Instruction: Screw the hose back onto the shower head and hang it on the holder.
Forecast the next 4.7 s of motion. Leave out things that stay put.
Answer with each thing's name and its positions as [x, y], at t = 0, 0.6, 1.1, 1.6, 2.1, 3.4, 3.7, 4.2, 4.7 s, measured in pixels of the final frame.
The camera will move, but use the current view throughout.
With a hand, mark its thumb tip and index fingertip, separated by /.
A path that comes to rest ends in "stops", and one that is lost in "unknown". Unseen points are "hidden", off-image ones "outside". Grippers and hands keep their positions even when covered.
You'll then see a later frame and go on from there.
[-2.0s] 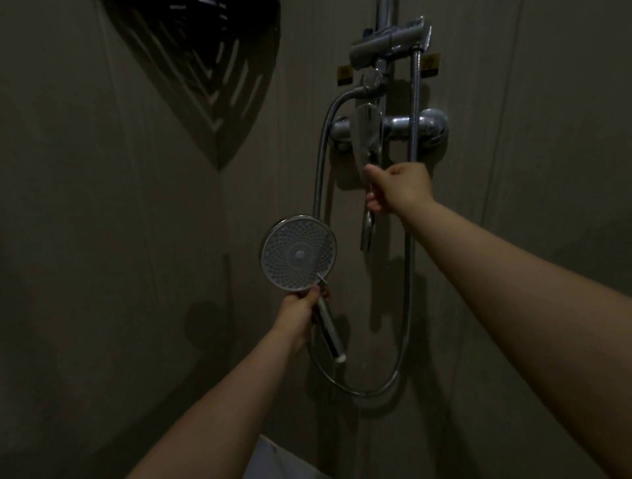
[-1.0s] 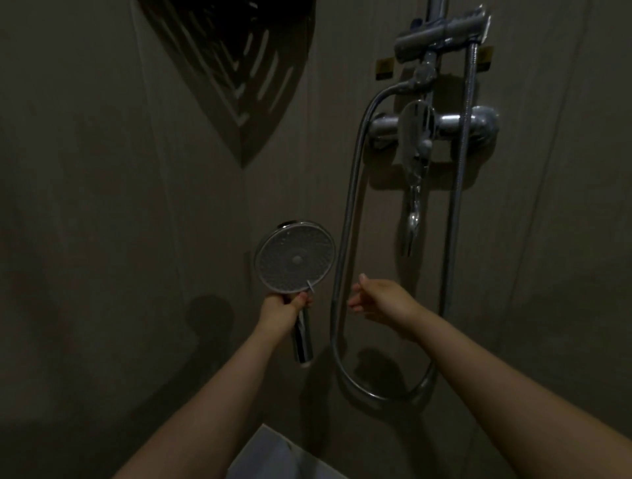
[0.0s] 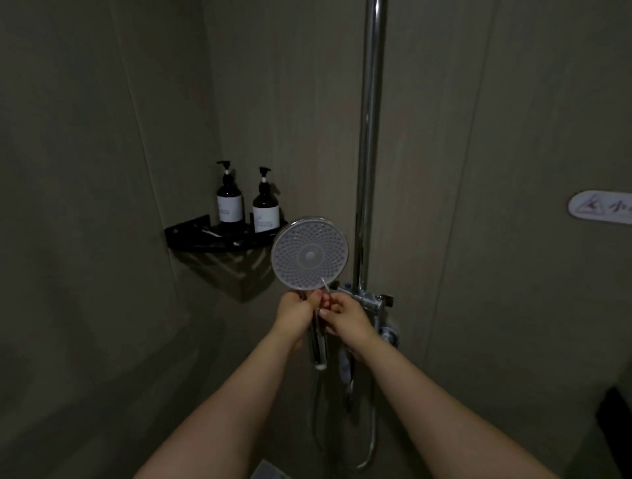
round chrome handheld shower head: [310, 261] [332, 233] [338, 231] [327, 229] [289, 196] [172, 194] [178, 196] [176, 206] [178, 206]
flexible metal shower hose: [370, 456] [370, 456] [368, 447] [391, 423] [400, 389] [364, 339] [369, 340] [354, 344] [361, 348]
left hand: [318, 293]/[325, 293] [338, 265]/[345, 266] [346, 259]/[353, 260] [337, 258]/[346, 258] [305, 225]/[313, 225] [217, 205]/[222, 207] [221, 206]/[225, 208] [218, 211]/[221, 214] [220, 212]/[223, 214]
right hand: [319, 312]/[319, 306] [385, 326]/[386, 321] [371, 327]/[367, 324] [375, 292]/[381, 291] [349, 262]/[352, 272] [298, 256]/[298, 268] [301, 254]/[301, 264] [296, 260]/[303, 256] [296, 254]/[303, 251]

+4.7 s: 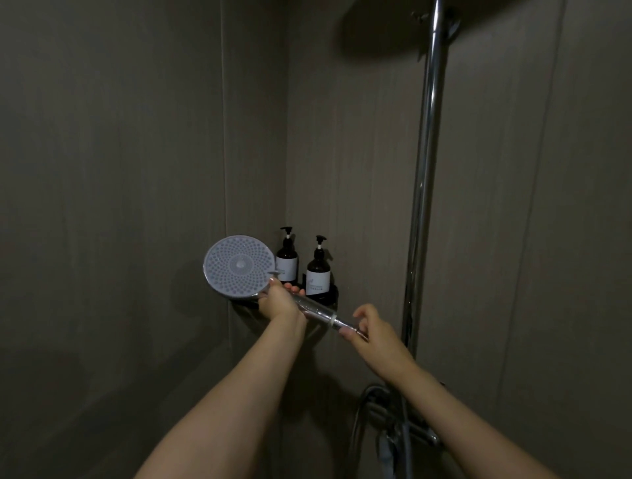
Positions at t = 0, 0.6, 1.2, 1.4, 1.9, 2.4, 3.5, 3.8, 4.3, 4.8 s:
round chrome handheld shower head: [246, 269] [250, 265] [250, 265] [249, 265] [253, 262] [253, 264] [251, 267] [259, 269] [262, 275] [273, 273]
flexible metal shower hose: [406, 439] [405, 440] [404, 435] [407, 437] [404, 436] [403, 434] [397, 445] [391, 451] [386, 460] [383, 461]
left hand: [279, 277]/[280, 278] [282, 275]/[286, 277] [282, 274]/[285, 276] [282, 274]/[287, 276] [285, 273]/[289, 277] [284, 274]/[288, 276] [282, 278]/[285, 279] [290, 279]/[292, 281] [297, 282]/[299, 288] [306, 283]/[311, 291]
right hand: [342, 325]/[349, 323] [345, 326]/[347, 328] [340, 326]/[345, 329] [340, 326]/[347, 328] [344, 325]/[351, 330] [340, 327]/[350, 330] [336, 332]/[343, 331] [333, 335]/[340, 326] [345, 337]/[351, 331] [337, 350]/[345, 346]

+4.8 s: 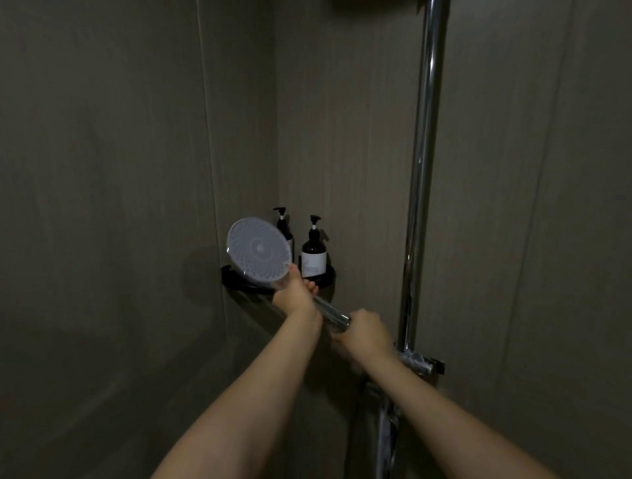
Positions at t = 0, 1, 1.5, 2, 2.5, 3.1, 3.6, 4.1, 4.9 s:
round chrome handheld shower head: [263, 256] [323, 235] [369, 257] [345, 280] [322, 339] [322, 339] [326, 339] [327, 340] [299, 353]
flexible metal shower hose: [381, 444] [378, 448] [368, 445] outside outside outside outside outside outside
left hand: [298, 265]/[304, 273] [348, 264]/[343, 280] [388, 296]/[386, 291] [362, 318]/[357, 327] [340, 377]/[334, 385] [340, 375]/[337, 382] [346, 374]/[343, 379] [346, 376]/[343, 378] [303, 401]/[301, 394]
right hand: [333, 333]/[341, 330] [326, 354]/[338, 357] [353, 360]/[352, 354] [369, 368]/[373, 377] [390, 396]/[408, 395] [396, 380]/[397, 383] [401, 382]/[389, 384] [399, 389]/[394, 385] [373, 437]/[378, 441]

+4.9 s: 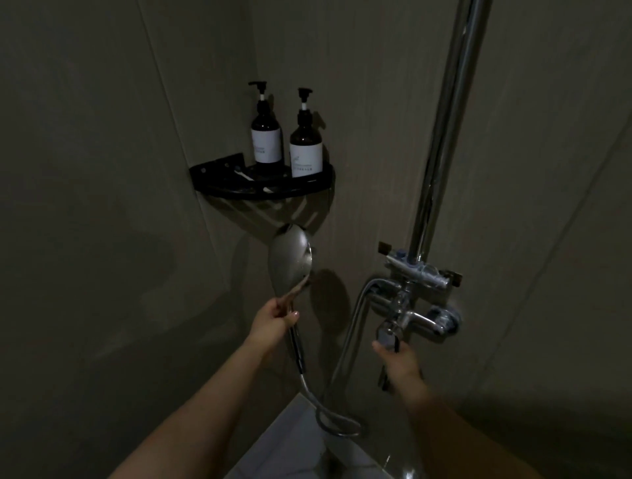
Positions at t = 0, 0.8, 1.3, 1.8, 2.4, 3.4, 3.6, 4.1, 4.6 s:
round chrome handheld shower head: [290, 267] [276, 289] [273, 290] [262, 292] [242, 301] [244, 302] [245, 301] [246, 299] [265, 290]
flexible metal shower hose: [341, 425] [322, 433] [324, 432] [310, 432] [301, 449] [305, 446] [307, 447] [304, 439] [326, 431]
left hand: [296, 316]/[293, 310] [277, 338]/[275, 330] [276, 339]/[272, 333] [262, 342]/[261, 336] [241, 359]/[243, 351] [242, 359]/[243, 350] [245, 357]/[246, 348] [245, 355]/[248, 346] [268, 344]/[270, 334]
right hand: [372, 347]/[377, 349] [378, 340]/[381, 353] [380, 341]/[382, 351] [355, 349]/[345, 357] [301, 303]/[288, 308] [311, 290]/[300, 290] [309, 290]/[299, 289] [311, 291]/[303, 295] [368, 362]/[371, 372]

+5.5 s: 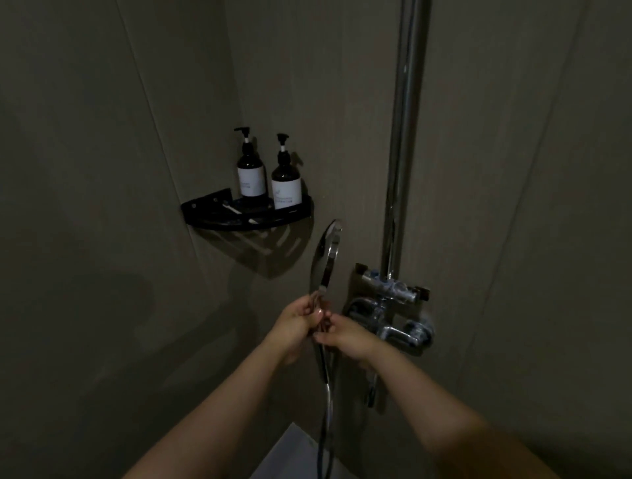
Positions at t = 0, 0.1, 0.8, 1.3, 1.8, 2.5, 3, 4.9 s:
round chrome handheld shower head: [327, 262] [346, 249] [489, 189] [482, 161] [484, 164] [459, 178] [474, 180] [459, 206]
flexible metal shower hose: [327, 439] [335, 434] [431, 385] [394, 364] [389, 379] [328, 344] [332, 338] [369, 382]
left hand: [321, 313]/[329, 299] [338, 300]/[349, 290] [421, 271]/[432, 270] [418, 317]/[421, 320] [422, 318]/[431, 321] [416, 317]/[423, 316] [417, 315]/[423, 319] [413, 307]/[419, 318]
right hand: [313, 340]/[304, 323] [326, 329]/[317, 312] [436, 254]/[449, 253] [428, 226]/[438, 226] [433, 228]/[441, 229] [409, 242]/[420, 238] [420, 249]/[423, 243] [415, 268]/[427, 275]

